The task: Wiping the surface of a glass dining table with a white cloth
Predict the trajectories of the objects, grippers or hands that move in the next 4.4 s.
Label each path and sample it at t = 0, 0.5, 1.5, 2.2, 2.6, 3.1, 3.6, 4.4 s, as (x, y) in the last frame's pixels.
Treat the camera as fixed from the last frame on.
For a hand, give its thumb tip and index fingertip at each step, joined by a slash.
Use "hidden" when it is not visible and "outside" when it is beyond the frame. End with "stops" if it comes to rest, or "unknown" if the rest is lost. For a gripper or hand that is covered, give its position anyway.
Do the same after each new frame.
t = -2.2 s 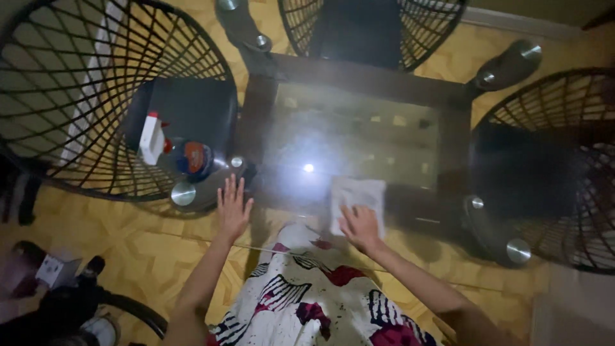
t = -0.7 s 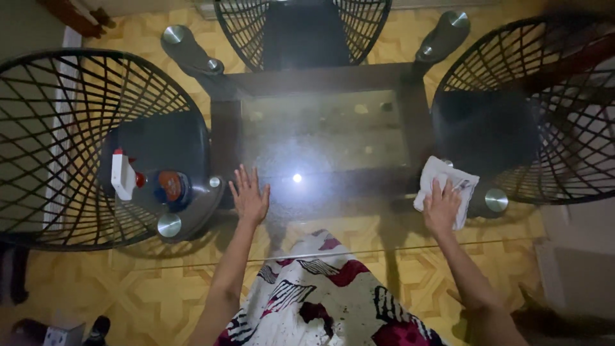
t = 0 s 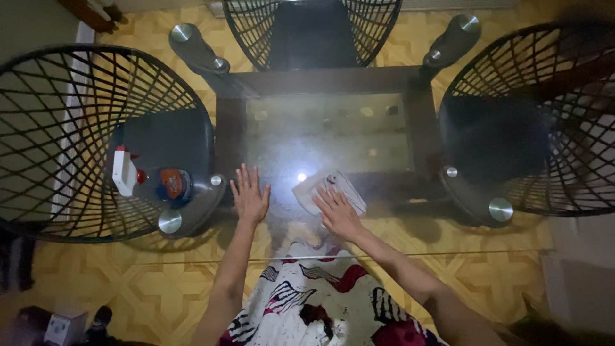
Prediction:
white cloth: (330, 194) (436, 182) (444, 179) (370, 186) (399, 154) (331, 190) (404, 166) (451, 176)
right hand: (321, 217)/(313, 197) (408, 184)/(419, 170) (417, 186)/(422, 167) (361, 206)/(355, 190) (375, 159)/(380, 143) (327, 211)/(318, 196) (386, 171)/(390, 163) (419, 182)/(424, 166)

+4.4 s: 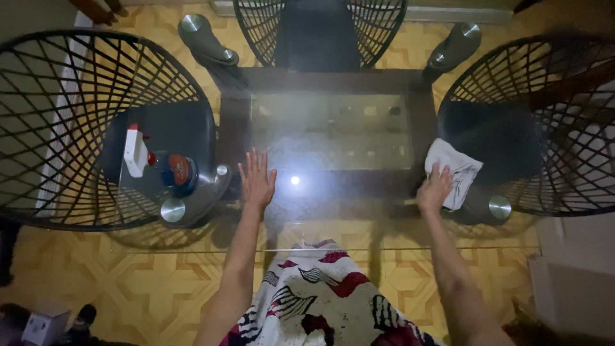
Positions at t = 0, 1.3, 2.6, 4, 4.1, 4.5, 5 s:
white cloth: (453, 173) (340, 157) (357, 184) (471, 163) (480, 171) (331, 157) (435, 162)
right hand: (421, 179)/(426, 162) (332, 174)/(330, 156) (352, 211)/(345, 193) (462, 163)/(464, 152) (454, 162)/(470, 156) (320, 173)/(314, 159) (411, 169)/(416, 160)

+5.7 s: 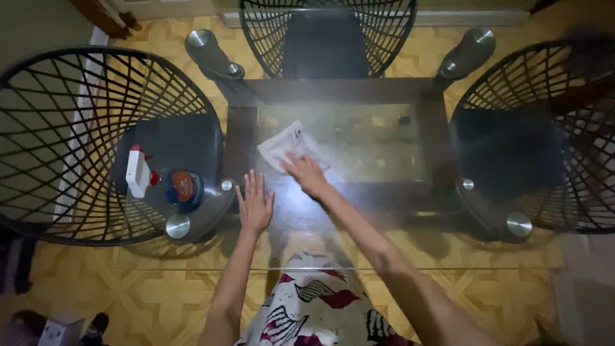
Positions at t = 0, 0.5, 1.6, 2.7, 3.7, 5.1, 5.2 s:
white cloth: (291, 150) (486, 161) (470, 114) (456, 149) (463, 182) (327, 208) (362, 218)
right hand: (292, 172)/(282, 161) (455, 165)/(467, 151) (441, 122)/(450, 105) (433, 160)/(435, 153) (434, 188)/(439, 178) (321, 235)/(314, 213) (352, 243)/(345, 222)

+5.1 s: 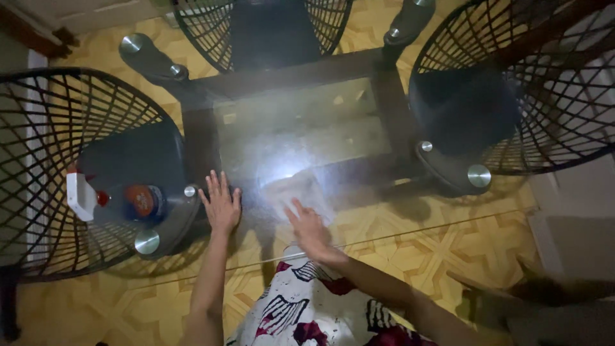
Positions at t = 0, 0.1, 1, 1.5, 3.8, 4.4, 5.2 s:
white cloth: (298, 198) (334, 201) (317, 183) (514, 177) (354, 126) (470, 129) (416, 100)
left hand: (237, 190)/(223, 173) (237, 190)/(223, 173) (238, 191)/(223, 173) (238, 190)/(224, 173) (247, 178)/(234, 160) (250, 164)/(237, 147) (252, 162)/(240, 143)
right hand: (297, 226)/(286, 205) (329, 227)/(318, 209) (319, 205)/(308, 191) (476, 180)/(483, 164) (346, 140)/(344, 129) (451, 148)/(451, 127) (412, 129)/(406, 110)

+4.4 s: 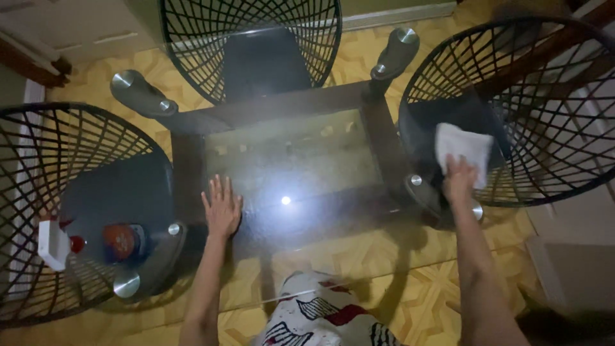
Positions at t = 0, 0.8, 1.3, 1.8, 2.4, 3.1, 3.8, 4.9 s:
white cloth: (463, 155) (408, 126) (384, 98) (447, 102) (283, 100) (338, 74) (419, 110) (325, 93)
left hand: (241, 196)/(228, 179) (243, 193)/(231, 174) (243, 191)/(231, 172) (245, 193)/(232, 173) (240, 195)/(229, 176) (246, 191)/(234, 173) (210, 187)/(198, 170) (207, 187)/(194, 170)
right hand: (445, 173)/(445, 153) (405, 154)/(399, 136) (371, 118)/(370, 109) (438, 106)/(441, 105) (290, 117)/(284, 114) (324, 91)/(324, 81) (398, 114)/(407, 105) (307, 99)/(310, 94)

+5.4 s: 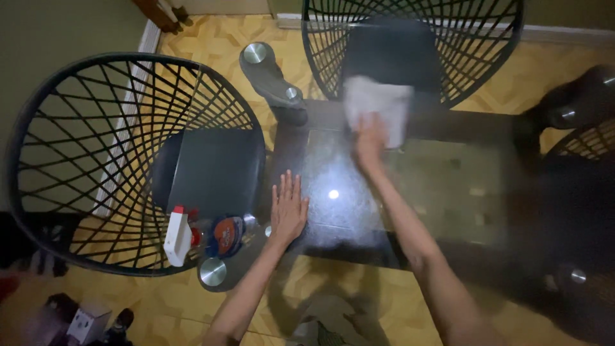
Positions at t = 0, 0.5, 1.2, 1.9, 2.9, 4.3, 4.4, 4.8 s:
white cloth: (378, 111) (257, 106) (536, 162) (305, 149) (493, 221) (344, 222) (379, 235) (540, 281)
left hand: (307, 199)/(298, 176) (307, 201)/(301, 181) (307, 200)/(299, 178) (282, 260)/(272, 236) stops
right hand: (357, 120)/(365, 113) (254, 135)/(246, 123) (506, 159)/(511, 162) (298, 176)/(290, 163) (450, 232)/(464, 220) (340, 257)/(334, 238) (374, 265)/(368, 251) (492, 290)/(503, 273)

